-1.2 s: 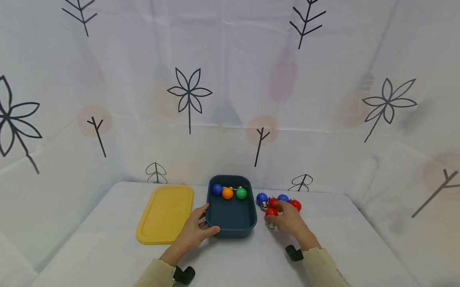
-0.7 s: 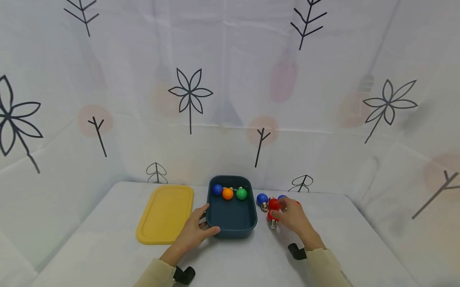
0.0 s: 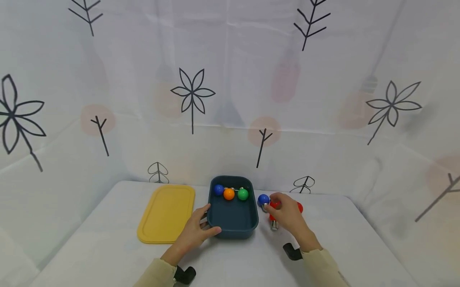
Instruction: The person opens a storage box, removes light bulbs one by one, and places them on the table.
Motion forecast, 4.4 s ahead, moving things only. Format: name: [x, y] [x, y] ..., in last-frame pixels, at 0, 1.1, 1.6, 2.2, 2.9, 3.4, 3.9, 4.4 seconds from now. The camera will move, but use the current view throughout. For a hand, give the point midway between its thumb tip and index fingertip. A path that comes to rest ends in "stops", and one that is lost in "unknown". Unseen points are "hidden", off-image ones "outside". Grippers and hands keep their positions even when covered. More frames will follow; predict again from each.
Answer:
green light bulb: [243, 194] [243, 194] [243, 194] [240, 193] [238, 196] [237, 198] [236, 202] [234, 204]
right hand: [274, 202] [247, 194] [241, 195] [240, 197] [238, 199] [238, 201] [237, 206] [236, 209]

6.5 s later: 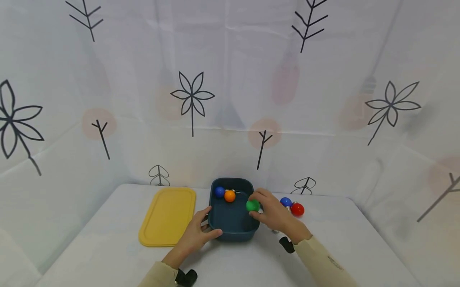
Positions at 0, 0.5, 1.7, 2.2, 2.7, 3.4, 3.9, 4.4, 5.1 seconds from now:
green light bulb: [253, 206] [270, 210] [288, 220] [288, 224] stops
right hand: [255, 209] [272, 214] [291, 224] [291, 226] [289, 228] [290, 228] [291, 225] [291, 221] [270, 212]

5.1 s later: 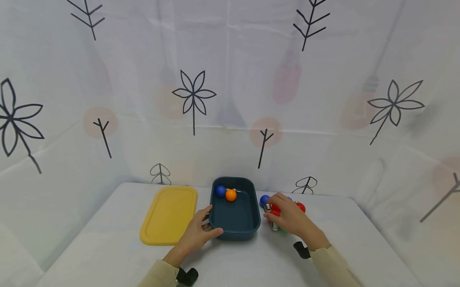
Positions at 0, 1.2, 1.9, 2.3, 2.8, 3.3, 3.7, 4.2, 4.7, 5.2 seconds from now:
orange light bulb: [231, 195] [231, 195] [229, 194] [229, 193] [228, 196] [227, 199] [226, 195] [227, 192] [244, 194] [265, 199]
right hand: [271, 212] [235, 194] [231, 193] [231, 195] [230, 200] [231, 202] [229, 198] [229, 195] [247, 198] [269, 203]

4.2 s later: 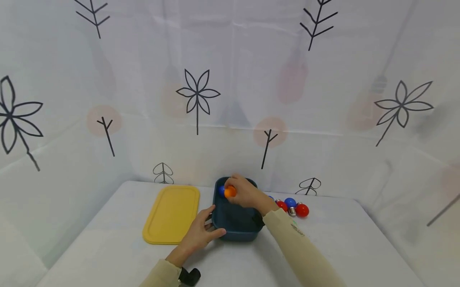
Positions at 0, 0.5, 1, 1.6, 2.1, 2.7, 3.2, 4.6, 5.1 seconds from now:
orange light bulb: [230, 192] [247, 195] [269, 200] [287, 209] [298, 214] [301, 219] [302, 223] stops
right hand: [233, 195] [250, 199] [272, 204] [291, 212] [301, 217] [304, 222] [305, 227] [300, 219] [281, 208]

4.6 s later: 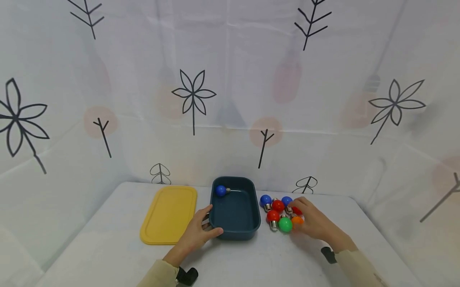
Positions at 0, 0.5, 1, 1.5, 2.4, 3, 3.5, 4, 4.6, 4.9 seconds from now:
right hand: [296, 217] [278, 207] [259, 200] [243, 193] [225, 190] [225, 193] [225, 194] [227, 196] [225, 196] [224, 193]

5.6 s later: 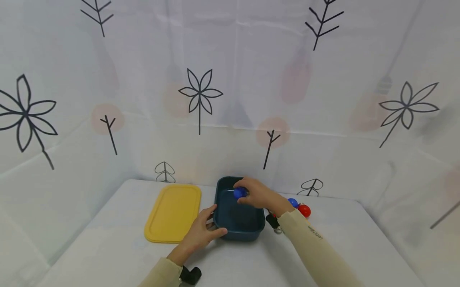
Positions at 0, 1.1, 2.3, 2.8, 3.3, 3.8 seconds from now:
blue light bulb: [239, 193] [289, 205] [314, 219] [314, 220] [313, 223] hidden
right hand: [242, 195] [291, 207] [317, 222] [317, 224] [317, 226] unknown

